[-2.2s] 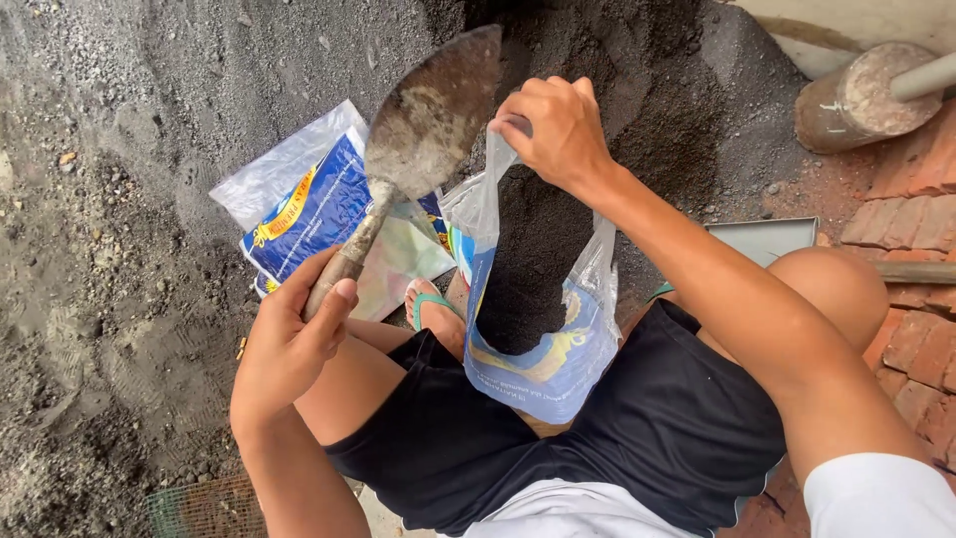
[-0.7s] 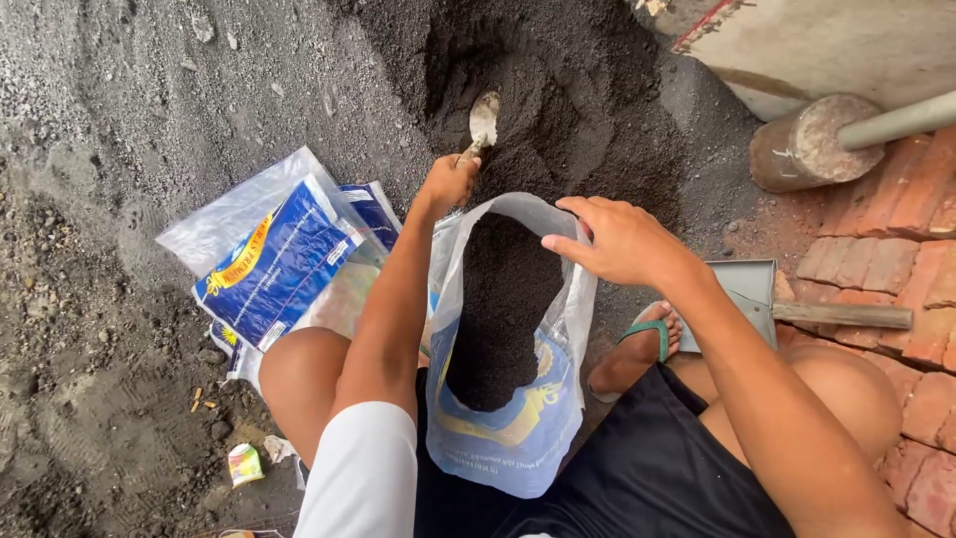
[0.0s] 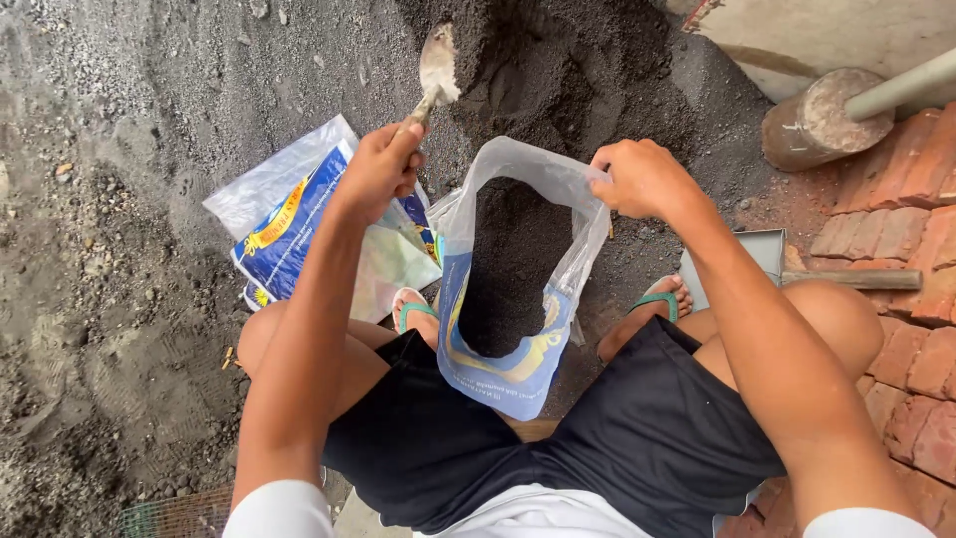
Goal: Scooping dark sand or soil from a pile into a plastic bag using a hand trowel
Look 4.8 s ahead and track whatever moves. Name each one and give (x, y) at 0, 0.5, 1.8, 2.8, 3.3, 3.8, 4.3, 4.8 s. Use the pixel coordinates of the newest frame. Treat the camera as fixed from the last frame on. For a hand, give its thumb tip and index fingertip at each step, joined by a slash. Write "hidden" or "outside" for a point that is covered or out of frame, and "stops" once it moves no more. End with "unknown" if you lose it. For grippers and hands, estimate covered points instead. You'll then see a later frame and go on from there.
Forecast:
metal hand trowel with wooden handle: (438, 78) (434, 240) (476, 109) (490, 73) (419, 163) (453, 288) (468, 206) (454, 107)
left hand: (421, 129)/(429, 139) (362, 332)/(371, 298) (464, 135)/(457, 141) (479, 124)/(479, 128) (378, 258)/(381, 272) (402, 389)/(399, 360) (412, 292)/(410, 292) (462, 138)/(458, 154)
right hand: (588, 186)/(597, 177) (572, 208)/(589, 179) (542, 187)/(524, 158) (575, 204)/(585, 191) (579, 201)/(590, 186) (601, 259)/(604, 242) (616, 209)/(617, 204) (593, 178)/(602, 200)

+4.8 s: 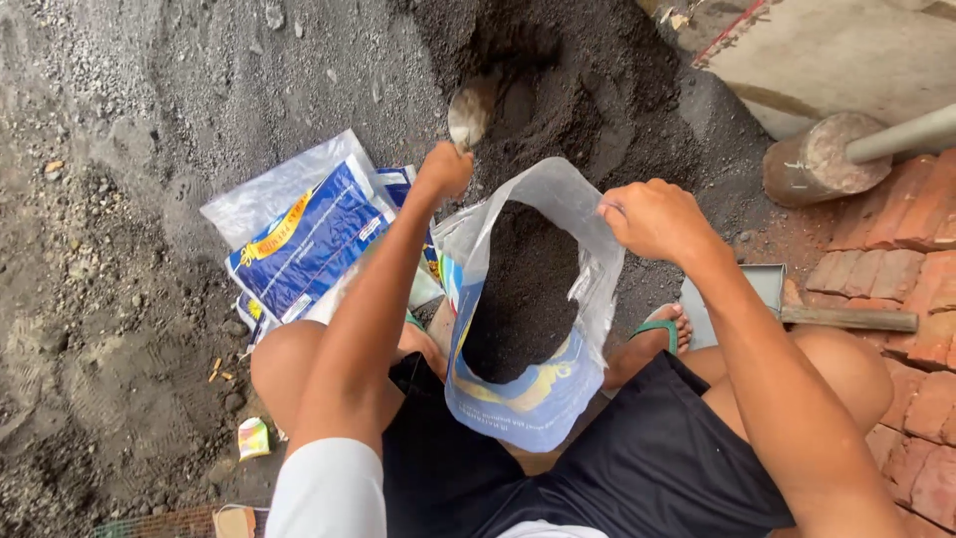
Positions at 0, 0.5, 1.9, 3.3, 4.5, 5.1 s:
metal hand trowel with wooden handle: (466, 127) (506, 115) (460, 297) (458, 267) (506, 232) (444, 163)
left hand: (473, 158)/(468, 173) (512, 145)/(508, 157) (411, 385)/(395, 411) (417, 360)/(413, 330) (405, 271)/(433, 267) (442, 194)/(439, 209)
right hand: (609, 208)/(616, 229) (597, 218)/(615, 237) (592, 181)/(585, 188) (481, 340)/(455, 286) (644, 176)/(644, 188) (639, 228)/(645, 260)

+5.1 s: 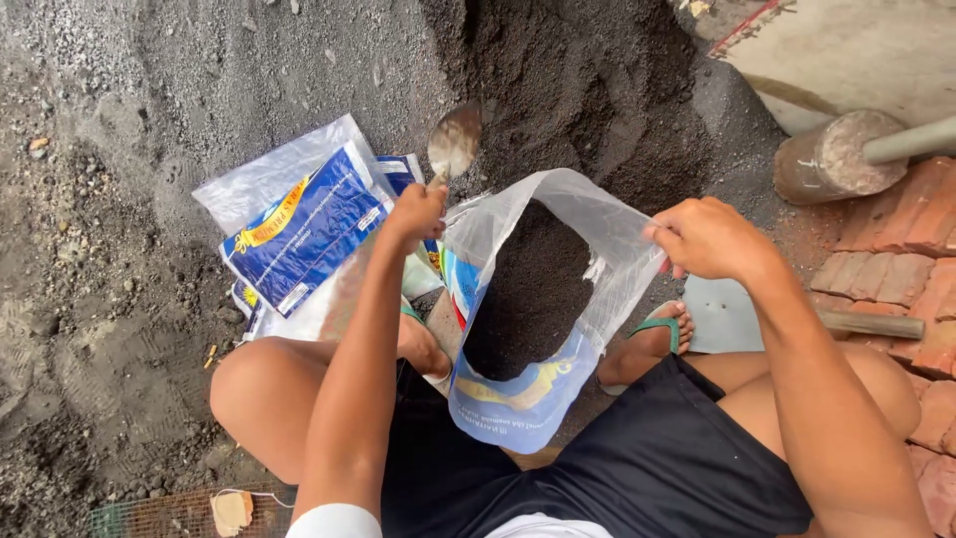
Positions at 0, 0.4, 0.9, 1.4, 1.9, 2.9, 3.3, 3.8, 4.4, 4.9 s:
metal hand trowel with wooden handle: (448, 155) (481, 137) (487, 116) (479, 173) (477, 299) (479, 326) (501, 245) (433, 137) (477, 147) (484, 127)
open clear and blue plastic bag: (541, 306) (535, 301) (539, 300) (544, 321) (544, 330) (531, 331) (533, 343) (533, 331) (539, 311) (544, 319)
left hand: (445, 188)/(442, 203) (491, 170)/(491, 186) (486, 157)/(483, 172) (444, 250)/(430, 274) (439, 382)/(425, 401) (439, 421)/(417, 434) (427, 338)/(413, 343) (449, 182)/(432, 194) (485, 176)/(484, 187) (484, 173)/(478, 179)
right hand: (653, 233)/(657, 267) (645, 238)/(663, 265) (640, 224)/(663, 256) (636, 207)/(649, 241) (636, 226)/(648, 245) (502, 170)/(498, 160) (642, 157)/(646, 221) (609, 252)/(618, 257) (603, 256)/(630, 270) (615, 250)/(639, 265)

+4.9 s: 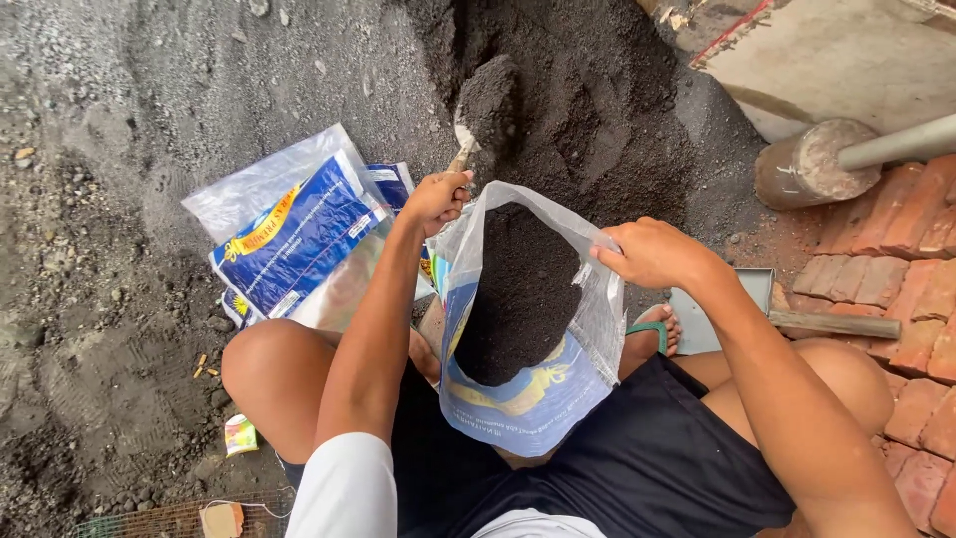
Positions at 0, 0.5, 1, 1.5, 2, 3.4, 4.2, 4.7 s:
metal hand trowel with wooden handle: (471, 131) (446, 176) (457, 288) (457, 324) (447, 281) (394, 203) (523, 295) (494, 336)
open clear and blue plastic bag: (529, 318) (524, 325) (531, 358) (524, 339) (527, 334) (527, 319) (537, 315) (538, 318)
left hand: (471, 176)/(466, 183) (412, 242)/(404, 256) (393, 385)/(383, 403) (393, 432)/(388, 442) (385, 392)/(354, 381) (344, 310)/(343, 270) (491, 320)/(496, 322) (473, 368)/(454, 368)
right hand: (599, 251)/(622, 265) (605, 228)/(608, 242) (613, 240)/(625, 219) (617, 176)/(629, 206) (574, 170)/(575, 170) (627, 187)/(607, 186) (601, 199)/(587, 195) (614, 198)/(598, 190)

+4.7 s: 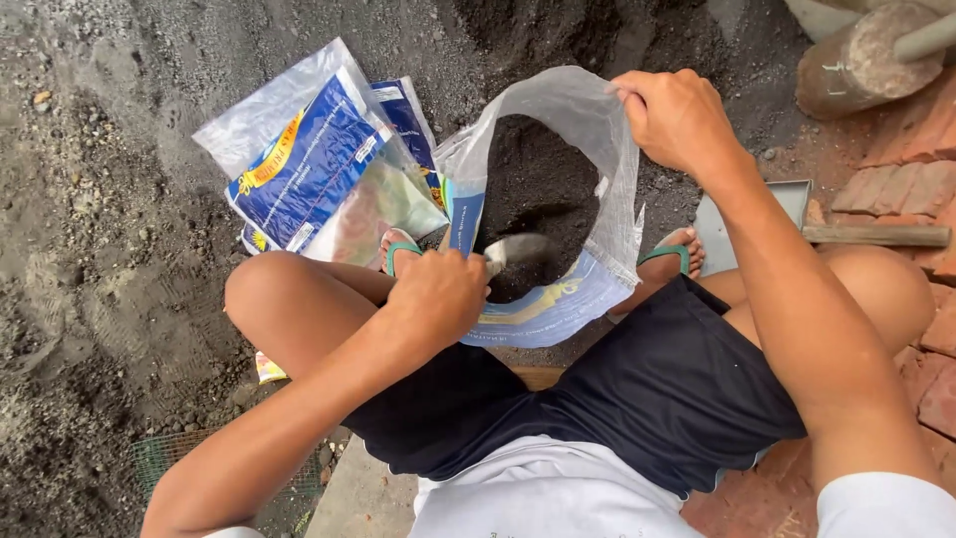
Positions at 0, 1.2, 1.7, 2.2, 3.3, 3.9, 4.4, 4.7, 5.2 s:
metal hand trowel with wooden handle: (503, 253) (476, 146) (445, 7) (487, 62) (484, 26) (460, 203) (461, 189) (464, 147) (472, 1)
left hand: (482, 285)/(464, 285) (364, 193)/(375, 171) (442, 40)/(429, 60) (485, 85)/(476, 113) (432, 84)/(430, 121) (406, 259)/(402, 289) (394, 250)/(386, 247) (370, 209)/(377, 201) (462, 48)/(471, 82)
right hand: (632, 92)/(614, 88) (644, 94)/(627, 104) (563, 101)/(558, 102) (534, 103)/(532, 76) (652, 93)/(648, 100) (621, 171)/(647, 193) (636, 155)/(647, 172) (610, 111)/(606, 110) (547, 94)/(547, 20)

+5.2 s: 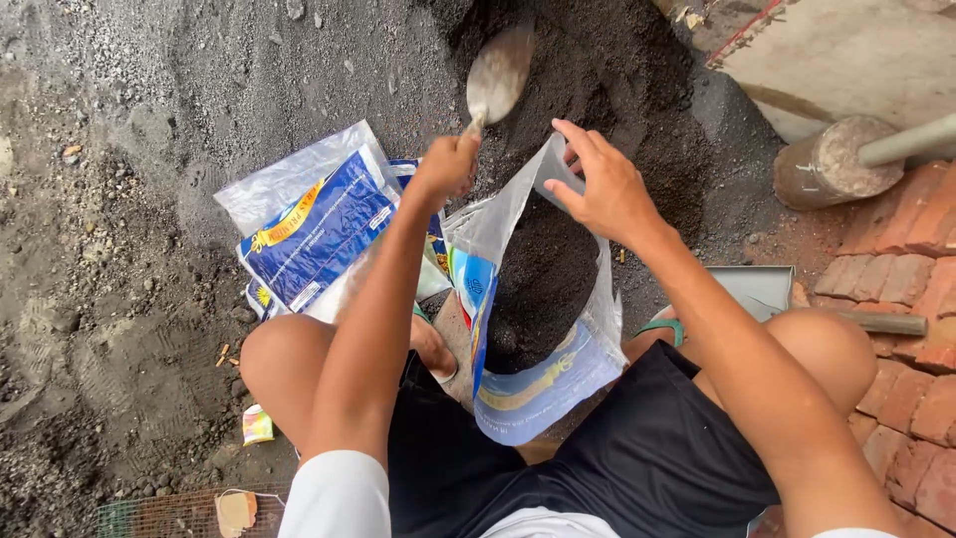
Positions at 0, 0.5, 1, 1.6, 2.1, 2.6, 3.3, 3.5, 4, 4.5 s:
metal hand trowel with wooden handle: (487, 99) (492, 141) (506, 141) (489, 145) (498, 303) (534, 296) (504, 110) (468, 76) (494, 139) (497, 137)
left hand: (476, 136)/(482, 164) (489, 165)/(488, 190) (497, 170)/(499, 184) (453, 189)/(456, 215) (459, 371)/(471, 375) (505, 335)/(529, 336) (504, 224)/(524, 199) (478, 142)/(476, 142) (500, 163)/(493, 186) (500, 160)/(501, 176)
right hand: (553, 184)/(555, 124) (544, 163)/(535, 161) (575, 174)/(576, 156) (632, 197)/(657, 163) (614, 240)/(642, 199) (606, 224)/(627, 192) (606, 196)/(610, 183) (602, 191)/(606, 180) (571, 181)/(574, 178) (590, 181)/(588, 182)

